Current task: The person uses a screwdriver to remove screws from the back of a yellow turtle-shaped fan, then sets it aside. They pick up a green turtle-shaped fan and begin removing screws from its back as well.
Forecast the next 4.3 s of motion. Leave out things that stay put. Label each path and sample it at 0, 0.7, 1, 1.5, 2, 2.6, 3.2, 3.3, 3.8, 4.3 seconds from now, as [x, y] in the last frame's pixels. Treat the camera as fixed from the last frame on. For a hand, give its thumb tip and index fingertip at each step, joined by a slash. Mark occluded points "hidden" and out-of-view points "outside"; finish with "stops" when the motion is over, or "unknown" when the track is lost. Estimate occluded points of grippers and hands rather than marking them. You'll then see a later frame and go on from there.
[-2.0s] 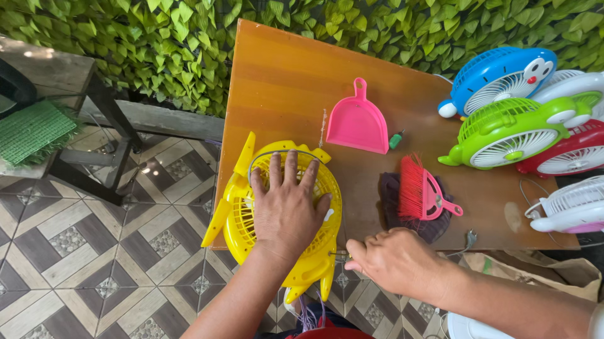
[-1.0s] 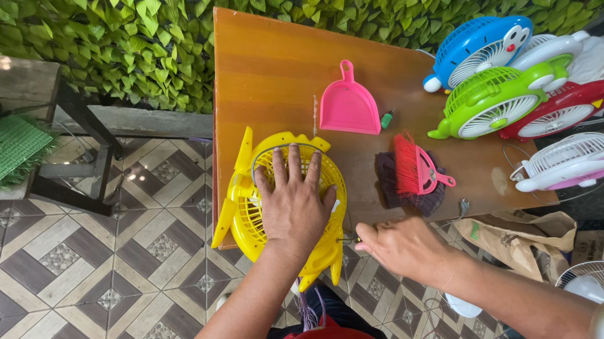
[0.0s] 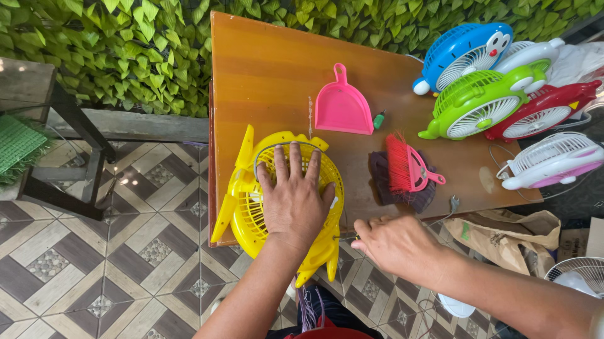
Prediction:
yellow animal-shaped fan: [283, 202] [282, 203] [282, 204] [283, 204] [287, 200] [290, 191] [296, 189] [296, 189] [292, 196] [289, 200]
right hand: [356, 245]/[369, 233] [360, 245]/[365, 236] [350, 241]/[360, 230] [351, 245]/[366, 241] [369, 242]/[340, 227] [373, 249]/[347, 237] [372, 244]/[364, 235] [367, 253]/[355, 242] [359, 254]/[338, 241] [362, 252]/[334, 237]

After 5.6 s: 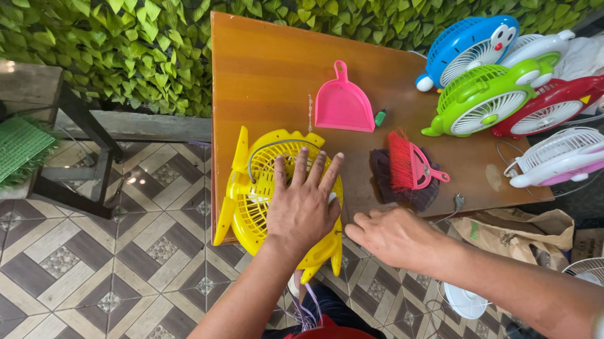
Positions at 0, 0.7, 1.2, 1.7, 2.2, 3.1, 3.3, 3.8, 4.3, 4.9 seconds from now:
yellow animal-shaped fan: [283, 200] [285, 199] [285, 198] [271, 198] [294, 191] [300, 196] [297, 196] [294, 194] [297, 197] [318, 191]
screwdriver with yellow and black handle: hidden [350, 232] [346, 206] [343, 184] [354, 166] [372, 184] [368, 182] [358, 178] [360, 184] [375, 179]
left hand: [336, 200]/[337, 153] [338, 200]/[328, 159] [339, 198]/[331, 157] [210, 185]/[186, 164] [245, 212]/[241, 184] [241, 228]/[240, 211] [239, 225]/[238, 211] [236, 218]/[238, 201] [231, 203]/[239, 191] [273, 222]/[271, 206]
right hand: [370, 242]/[366, 235] [363, 244]/[365, 236] [372, 232]/[378, 230] [328, 194]/[335, 190] [345, 175]/[347, 171] [355, 187]/[365, 180] [351, 185]/[360, 180] [342, 182]/[351, 177] [343, 191]/[354, 182] [362, 189]/[371, 178]

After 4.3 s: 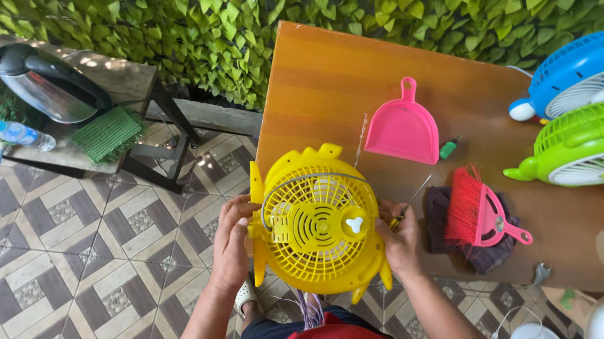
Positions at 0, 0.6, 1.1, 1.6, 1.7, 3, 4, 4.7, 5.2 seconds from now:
yellow animal-shaped fan: [319, 222] [338, 224] [316, 219] [316, 210] [311, 210] [313, 225] [332, 224] [334, 202] [334, 192]
screwdriver with yellow and black handle: [398, 218] [416, 225] [383, 216] [380, 197] [378, 197] [432, 125] [442, 151] [413, 135] [394, 115]
left hand: [244, 222]/[257, 207] [270, 260]/[277, 236] [238, 245]/[250, 230] [260, 208]/[257, 195] [256, 205]/[254, 193] [261, 250]/[267, 258] [262, 229]/[272, 239] [264, 212]/[274, 214] [268, 209]/[295, 226]
right hand: [376, 222]/[391, 214] [397, 226]/[412, 215] [385, 222]/[404, 214] [373, 209]/[388, 199] [371, 208]/[385, 200] [365, 138]/[354, 143] [414, 169]/[390, 158] [412, 144]/[396, 144] [398, 125]/[383, 114]

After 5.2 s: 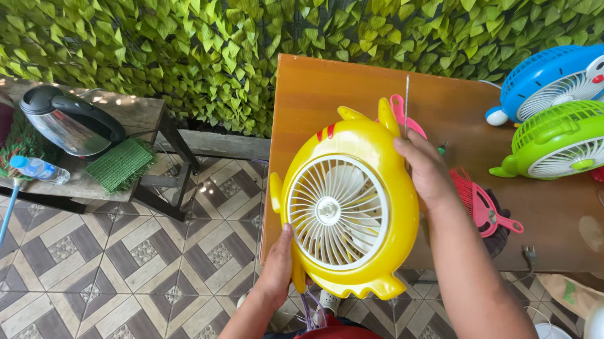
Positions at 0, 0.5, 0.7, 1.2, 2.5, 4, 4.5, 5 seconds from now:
yellow animal-shaped fan: [347, 203] [335, 190] [343, 186] [329, 198] [358, 211] [209, 240] [169, 297] outside
screwdriver with yellow and black handle: [406, 132] [364, 108] [367, 109] [385, 184] [405, 190] stops
left hand: [287, 224]/[312, 239] [287, 203]/[278, 199] [364, 225]/[325, 167] [332, 255]/[300, 188] [364, 210]/[365, 163] [137, 316]/[159, 275] [87, 338]/[114, 307] outside
right hand: [400, 141]/[385, 133] [341, 113]/[347, 90] [355, 113]/[346, 94] [378, 188]/[376, 176] [546, 278]/[541, 276] [338, 278]/[333, 266] [266, 282]/[263, 254] [217, 284]/[230, 279]

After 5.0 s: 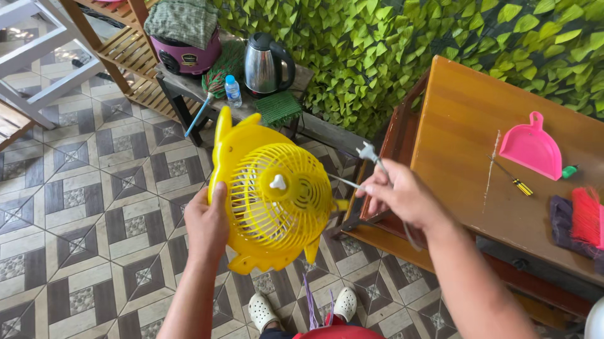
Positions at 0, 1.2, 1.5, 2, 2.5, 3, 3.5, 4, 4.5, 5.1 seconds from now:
yellow animal-shaped fan: [269, 198] [294, 202] [267, 184] [253, 181] [251, 203] [247, 214] [267, 196] [269, 188] [272, 181] [268, 177]
left hand: [220, 185]/[229, 188] [249, 189]/[255, 191] [216, 192]/[232, 188] [203, 205]/[218, 195] [234, 217]/[224, 216] [241, 211]/[231, 218] [264, 191]/[255, 197] [268, 181]/[261, 189] [275, 175]/[267, 182] [272, 175]/[261, 180]
right hand: [369, 186]/[384, 183] [405, 155]/[393, 174] [345, 268]/[342, 258] [328, 205]/[341, 180] [306, 200]/[305, 179] [277, 220]/[290, 199] [290, 198]/[290, 183] [293, 187]/[291, 177] [290, 179]/[293, 173] [287, 187]/[290, 170]

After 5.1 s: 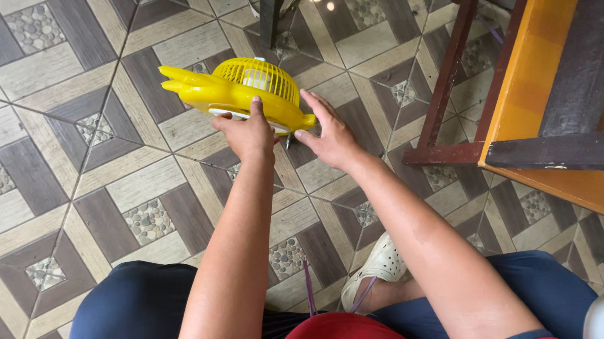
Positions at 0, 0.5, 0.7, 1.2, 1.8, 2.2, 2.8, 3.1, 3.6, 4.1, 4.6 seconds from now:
yellow animal-shaped fan: [243, 94] [230, 182] [230, 182] [230, 182] [230, 182] [230, 182] [230, 182] [230, 182] [230, 182] [230, 182] hidden
left hand: [257, 100]/[228, 112] [295, 118]/[273, 101] [342, 155]/[328, 120] outside/[568, 338] outside outside outside outside outside outside outside
right hand: [297, 135]/[304, 90] [304, 148]/[306, 88] [330, 162]/[339, 103] outside/[602, 330] outside outside outside outside outside outside outside

